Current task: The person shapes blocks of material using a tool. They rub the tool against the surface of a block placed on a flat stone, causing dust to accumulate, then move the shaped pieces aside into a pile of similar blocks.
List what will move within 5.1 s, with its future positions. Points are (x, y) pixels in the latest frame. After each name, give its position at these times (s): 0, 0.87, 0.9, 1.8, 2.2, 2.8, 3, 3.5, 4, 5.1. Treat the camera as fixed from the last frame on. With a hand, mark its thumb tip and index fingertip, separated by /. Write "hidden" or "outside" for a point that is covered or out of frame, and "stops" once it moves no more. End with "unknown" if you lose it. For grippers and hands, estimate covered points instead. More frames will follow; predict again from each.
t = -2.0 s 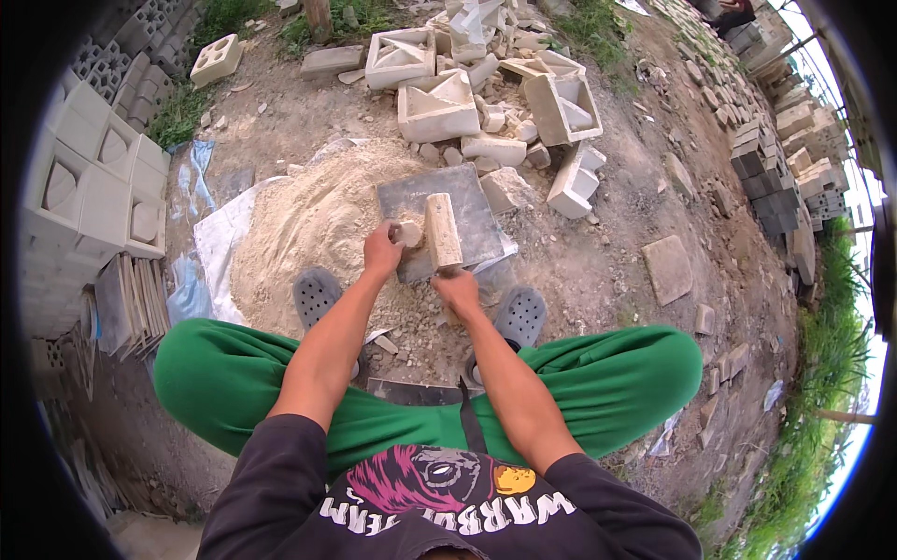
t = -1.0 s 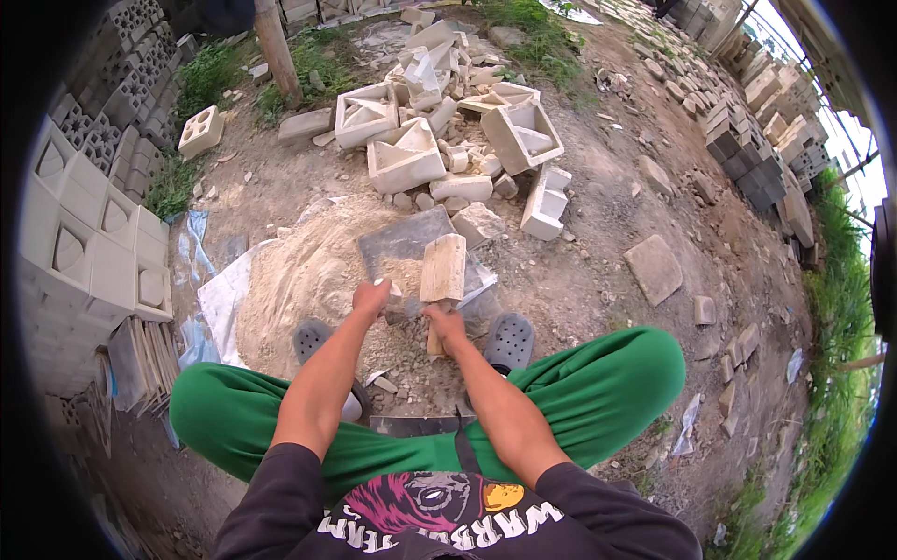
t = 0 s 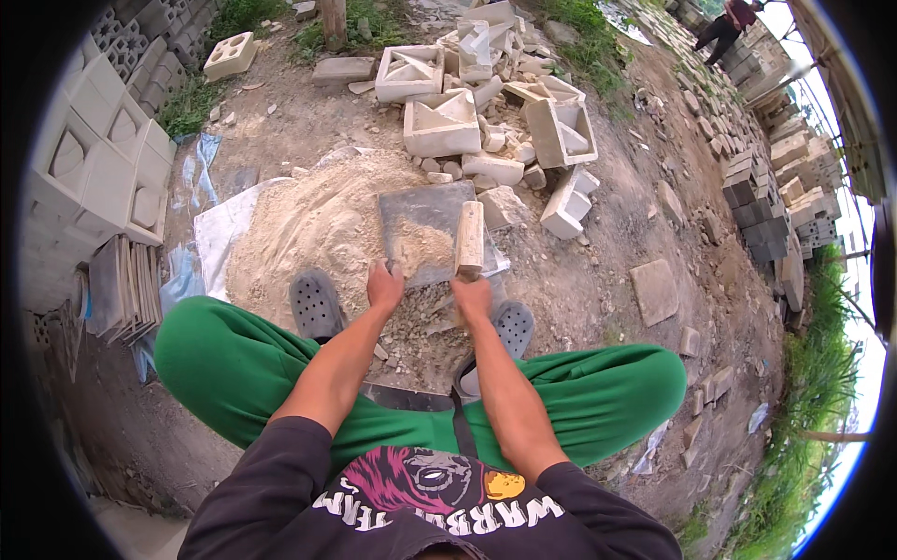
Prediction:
wooden mallet: (469, 242) (437, 245) (437, 242) (452, 235) (437, 248) (443, 235) (445, 226) (445, 241) (439, 249) (507, 226)
flat gray square slab: (436, 232) (436, 232) (436, 232) (436, 232) (436, 232) (436, 232) (436, 232) (436, 232) (436, 232) (396, 209)
left hand: (396, 267)/(386, 263) (401, 267)/(391, 259) (401, 268)/(392, 259) (409, 250)/(410, 230) (408, 257)/(408, 249) (408, 257)/(405, 251) (411, 258)/(409, 256) (404, 244)/(404, 241) (382, 257)/(381, 264) (350, 241)/(362, 247)
right hand: (453, 277)/(468, 278) (431, 286)/(446, 285) (432, 284)/(446, 285) (443, 278)/(453, 278) (432, 286)/(447, 283) (436, 280)/(449, 279) (439, 271)/(453, 268) (438, 283)/(452, 279) (437, 290)/(450, 287) (472, 265)/(478, 268)

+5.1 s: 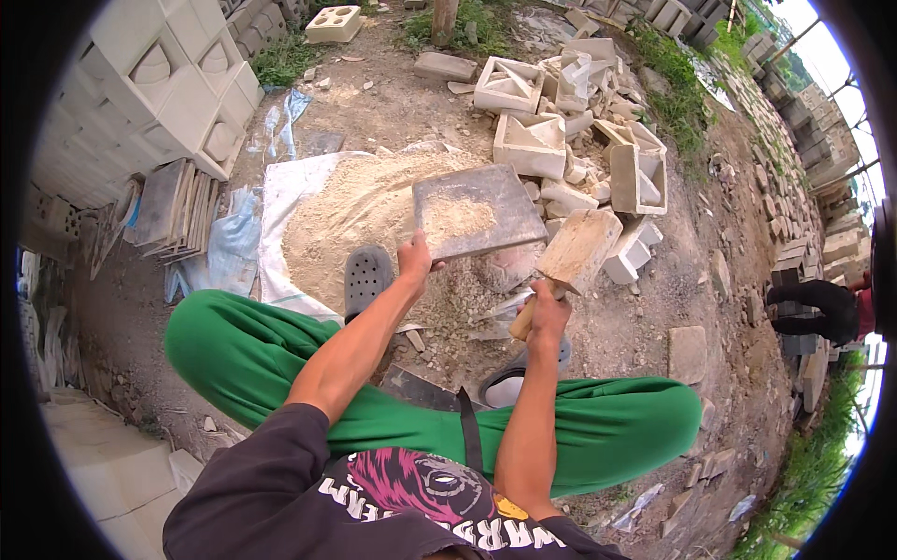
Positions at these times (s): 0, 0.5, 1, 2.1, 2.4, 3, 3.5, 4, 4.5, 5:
wooden mallet: (575, 256) (555, 245) (567, 259) (537, 270) (532, 273) (514, 266) (504, 266) (515, 258) (515, 250) (519, 250)
flat gray square slab: (475, 211) (426, 184) (486, 219) (495, 262) stops
small oblong beige block fragment: hidden hidden hidden hidden (466, 296) (474, 263) stops
left hand: (421, 230)/(430, 238) (373, 208)/(383, 208) (437, 238)/(416, 228) (425, 342)/(426, 335) (469, 304)/(466, 289) (470, 269)/(470, 254) (465, 266)/(466, 262) stops
right hand: (533, 283)/(537, 288) (518, 278)/(520, 281) (531, 286)/(530, 291) (505, 295)/(504, 307) (502, 298)/(501, 310) (494, 304)/(507, 311) (489, 305)/(501, 305) (495, 293)/(502, 297) (490, 286)/(503, 281) (493, 289)/(502, 290)

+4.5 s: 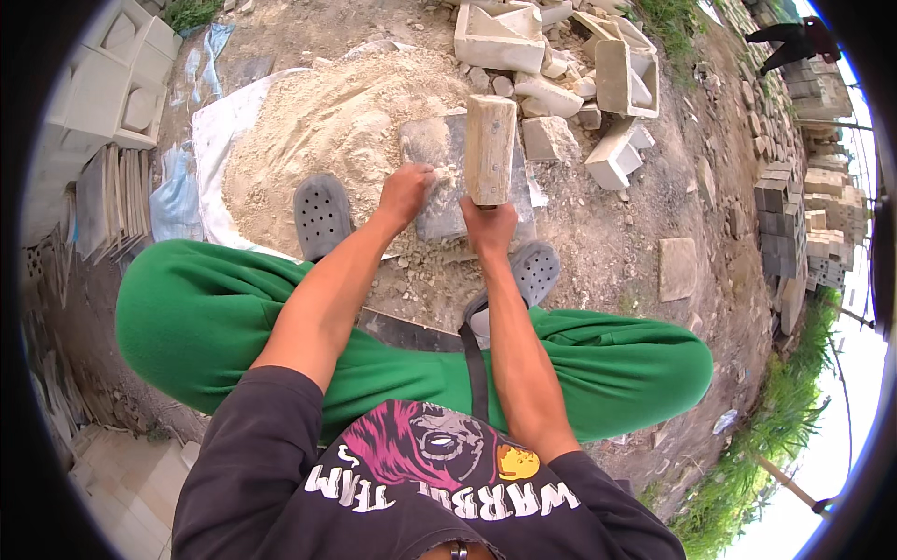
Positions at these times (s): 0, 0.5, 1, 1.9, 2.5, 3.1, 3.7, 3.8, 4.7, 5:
wooden mallet: (489, 157) (494, 156) (486, 159) (544, 189) (636, 215) (626, 229) (591, 205) (587, 204) (564, 194) (556, 190)
flat gray square slab: (465, 176) (465, 176) (465, 176) (470, 173) (573, 200) (597, 259) (587, 253) stops
small oblong beige block fragment: (440, 175) (443, 173) (442, 174) (436, 167) (553, 192) hidden hidden hidden (589, 248) (589, 248)
left hand: (431, 181)/(434, 178) (434, 183)/(436, 180) (432, 183)/(437, 177) (413, 169)/(410, 188) (524, 186)/(514, 199) (565, 235)/(550, 241) (497, 130)/(493, 120) (481, 127)/(477, 115) stops
right hand: (464, 202)/(478, 194) (467, 204)/(478, 203) (460, 204)/(474, 201) (507, 215)/(512, 218) (590, 234)/(593, 236) (581, 243)/(585, 246) (550, 225)/(554, 227) (545, 224)/(548, 227) (525, 218)/(526, 223) (520, 217)/(522, 223)

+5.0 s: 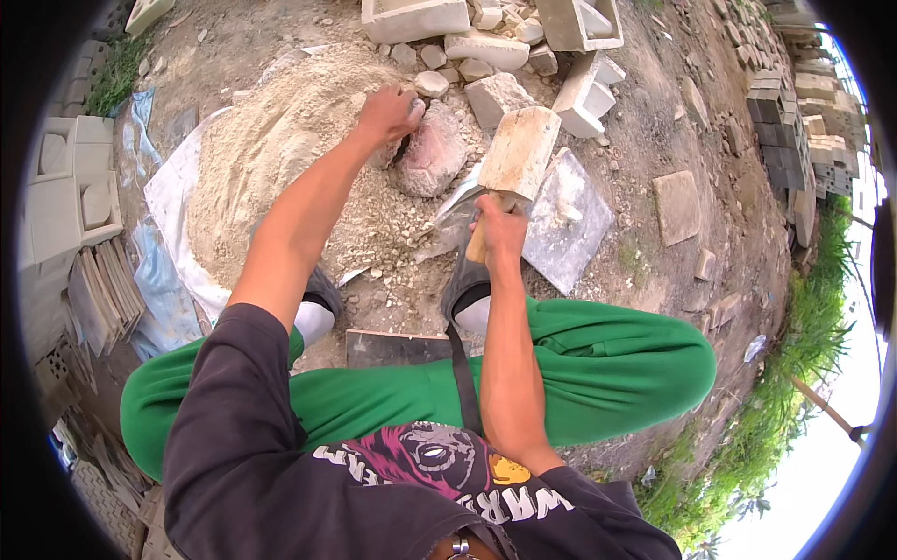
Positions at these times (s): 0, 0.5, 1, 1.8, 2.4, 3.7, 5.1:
wooden mallet: (517, 158) (511, 160) (510, 160) (495, 151) (491, 176) (472, 195) (588, 207)
flat gray square slab: (561, 221) (561, 221) (561, 221) (561, 221) (561, 221) (561, 221) (577, 245)
left hand: (422, 107)/(411, 94) (414, 116)/(395, 96) (405, 124)/(374, 100) (420, 135)/(393, 103) (374, 126)/(359, 114) (392, 152)/(363, 114) (540, 212)/(529, 206)
right hand: (483, 198)/(488, 202) (477, 201)/(483, 203) (476, 200)/(479, 203) (464, 198)/(472, 205) (463, 213)/(471, 223) (447, 236)/(451, 247) (541, 247)/(544, 253)

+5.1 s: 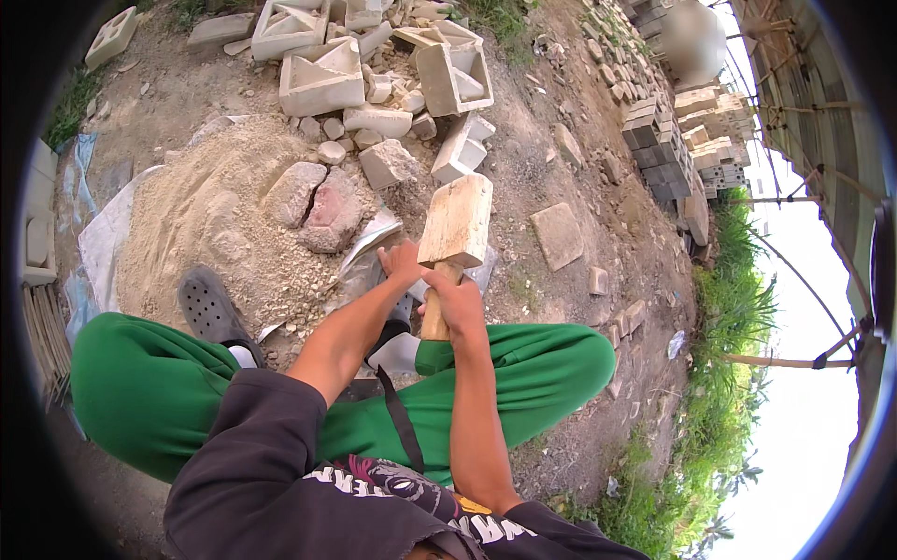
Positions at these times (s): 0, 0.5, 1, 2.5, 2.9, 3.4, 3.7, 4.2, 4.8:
wooden mallet: (455, 230) (451, 213) (399, 193) (313, 221) (331, 209) (325, 216) (319, 207) (306, 217) (301, 223)
flat gray square slab: (460, 276) (409, 240) (317, 211) (298, 211) stops
small oblong beige block fragment: hidden hidden (315, 198) (274, 225) (275, 222) (286, 213) (283, 218) (276, 221) (273, 224)
left hand: (423, 257)/(413, 254) (395, 229)/(388, 244) (267, 209)/(271, 222) (275, 232)/(270, 216) (280, 225)/(277, 209) (289, 219)/(286, 215) (276, 223)/(271, 212) stops
right hand: (422, 270)/(427, 278) (418, 248)/(423, 256) (370, 233)/(376, 241) (308, 268)/(325, 262) (319, 256)/(336, 248) (313, 262)/(327, 252) (309, 253)/(324, 247) (301, 263)/(315, 256) (300, 268)/(317, 257)

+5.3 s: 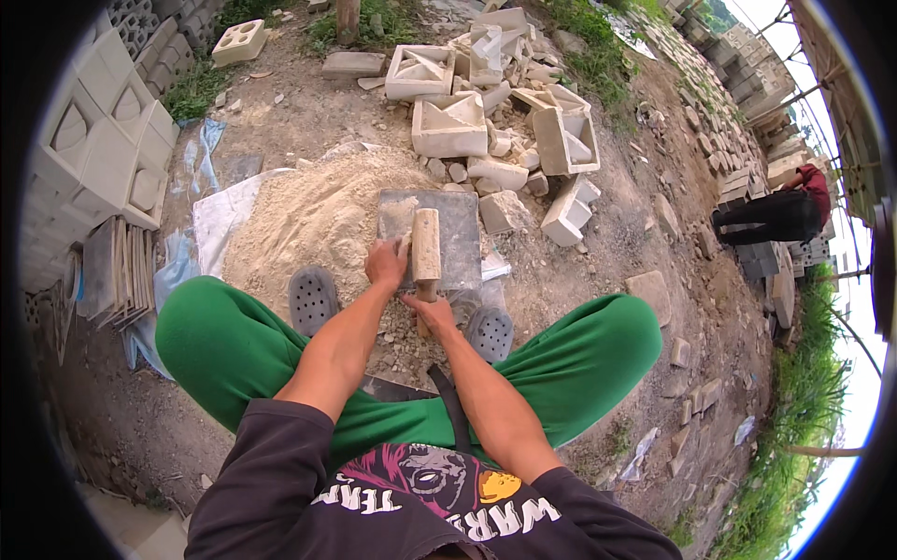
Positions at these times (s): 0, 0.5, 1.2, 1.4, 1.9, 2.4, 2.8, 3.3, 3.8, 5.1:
wooden mallet: (426, 249) (431, 229) (432, 247) (433, 245) (443, 226) (434, 240) (456, 241) (433, 232) (424, 244) (435, 241)
small oblong beige block fragment: (405, 244) (405, 243) (408, 242) (409, 241) (407, 243) (408, 240) (422, 235) (402, 245) (396, 248) (405, 238)
left hand: (406, 246)/(401, 240) (407, 247)/(401, 241) (410, 246)/(403, 240) (409, 245)/(403, 239) (409, 247)/(402, 241) (412, 241)/(400, 232) (421, 241)/(412, 225) (403, 247)/(396, 239) (397, 257)/(388, 243) (404, 244)/(399, 236)
right hand: (406, 297)/(415, 300) (419, 284)/(427, 286) (418, 298)/(424, 303) (418, 295)/(424, 299) (426, 276)/(435, 280) (422, 293)/(429, 296) (433, 291)/(440, 295) (420, 280)/(432, 281) (417, 296)/(426, 302) (421, 291)/(428, 293)

